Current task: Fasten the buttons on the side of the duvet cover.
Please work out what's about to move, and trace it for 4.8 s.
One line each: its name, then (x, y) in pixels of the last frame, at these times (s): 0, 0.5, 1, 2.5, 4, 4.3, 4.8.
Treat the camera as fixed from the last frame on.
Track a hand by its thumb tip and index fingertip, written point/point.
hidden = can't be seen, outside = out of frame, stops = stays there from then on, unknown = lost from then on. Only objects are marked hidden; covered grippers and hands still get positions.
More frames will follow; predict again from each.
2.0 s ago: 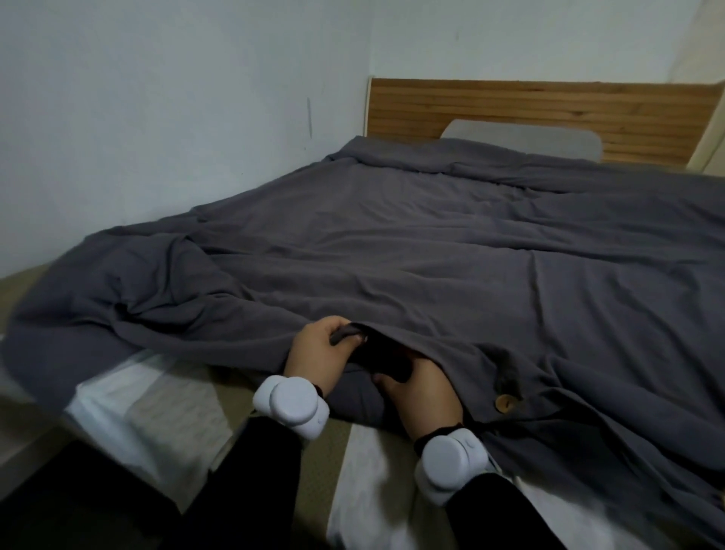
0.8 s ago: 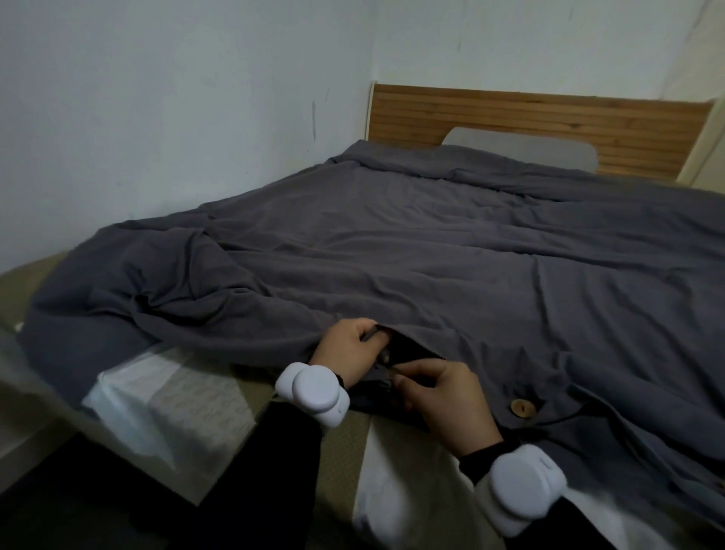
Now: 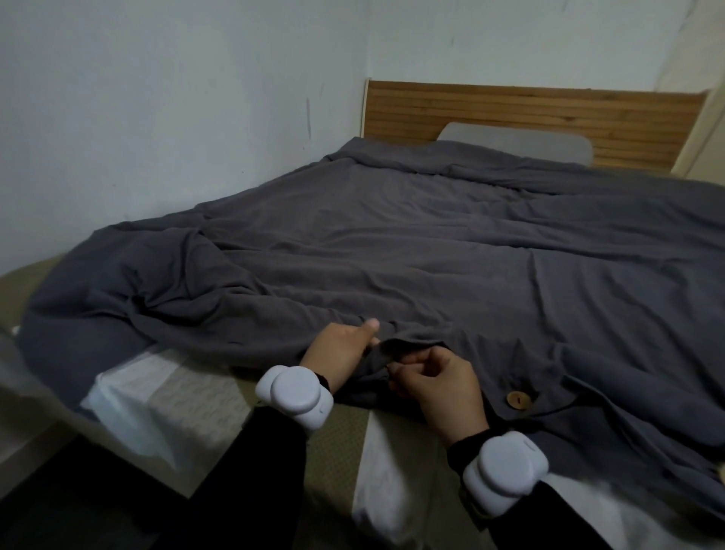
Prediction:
dark grey duvet cover with wooden buttons: (453, 278) (453, 278) (455, 279) (403, 274) (381, 256) (382, 257) (374, 258)
left hand: (380, 320)/(382, 355) (388, 361)/(388, 359) (395, 351)/(395, 351) (262, 361)/(270, 330) (232, 312)/(236, 313) (231, 309)/(231, 310) (230, 316)/(232, 323)
right hand: (392, 367)/(399, 366) (403, 334)/(398, 355) (406, 343)/(400, 348) (293, 367)/(298, 348) (264, 348)/(259, 352) (251, 347)/(249, 345) (243, 343)/(241, 340)

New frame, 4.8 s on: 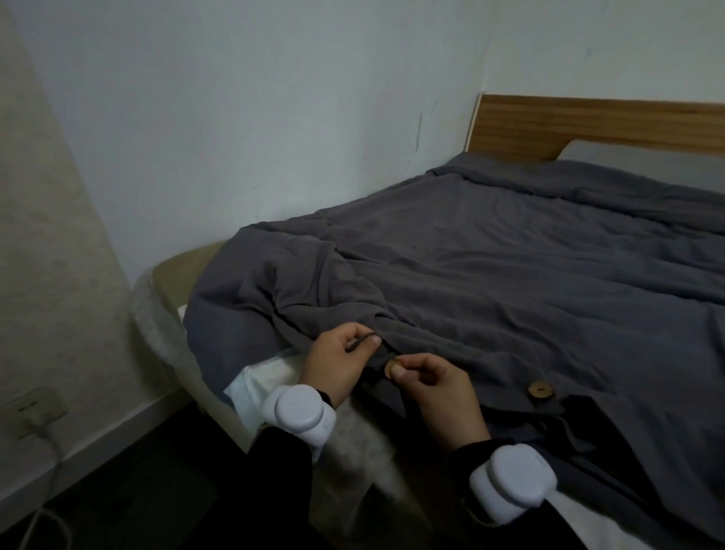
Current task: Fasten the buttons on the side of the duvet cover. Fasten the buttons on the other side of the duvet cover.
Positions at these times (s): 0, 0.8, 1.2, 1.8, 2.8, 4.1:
dark grey duvet cover with wooden buttons: (555, 302) (554, 304) (556, 305) (549, 305) (479, 268) (473, 254)
left hand: (376, 336)/(379, 344) (385, 375)/(382, 369) (393, 378)/(391, 371) (381, 365)/(384, 370) (327, 343)/(316, 328) (256, 318)/(247, 298)
right hand: (390, 369)/(389, 365) (393, 382)/(393, 381) (389, 357)/(395, 383) (384, 383)/(398, 387) (301, 295)/(314, 318) (371, 310)/(361, 305)

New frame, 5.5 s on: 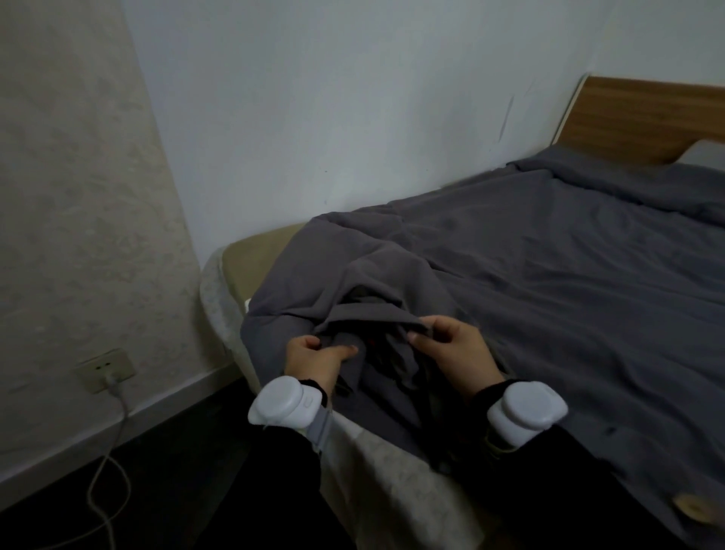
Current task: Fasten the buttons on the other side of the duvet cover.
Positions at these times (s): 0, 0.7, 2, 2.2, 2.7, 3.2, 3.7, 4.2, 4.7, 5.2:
dark grey duvet cover with wooden buttons: (629, 302) (643, 310) (646, 318) (642, 318) (643, 318) (645, 316) (648, 321) outside outside outside
left hand: (363, 343)/(328, 343) (359, 320)/(360, 318) (375, 329)/(383, 337) (378, 331)/(385, 332) (382, 323)/(391, 347) (383, 328)/(386, 354) (376, 344)/(375, 340) (453, 376)/(428, 379) (404, 353)/(393, 346) (279, 324)/(285, 325)
right hand: (408, 335)/(402, 328) (409, 324)/(403, 328) (386, 338)/(380, 349) (423, 306)/(429, 358) (393, 339)/(393, 339) (397, 338)/(395, 346) (397, 345)/(386, 362) (526, 453)/(541, 410) (568, 511)/(586, 426) outside

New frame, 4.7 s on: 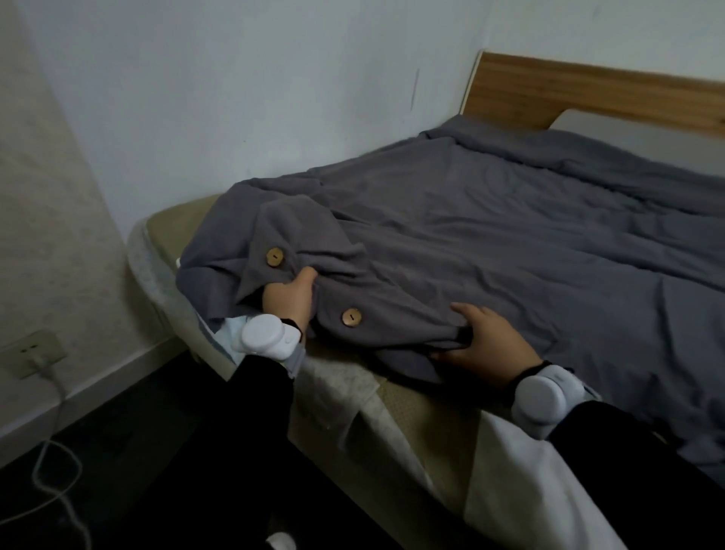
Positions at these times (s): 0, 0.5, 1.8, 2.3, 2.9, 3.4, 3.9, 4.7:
dark grey duvet cover with wooden buttons: (544, 266) (535, 298) (670, 358) outside outside outside outside outside
left hand: (312, 267)/(306, 268) (207, 251)/(214, 261) outside outside outside outside outside outside
right hand: (428, 353)/(444, 305) (352, 422)/(367, 428) outside outside outside unknown

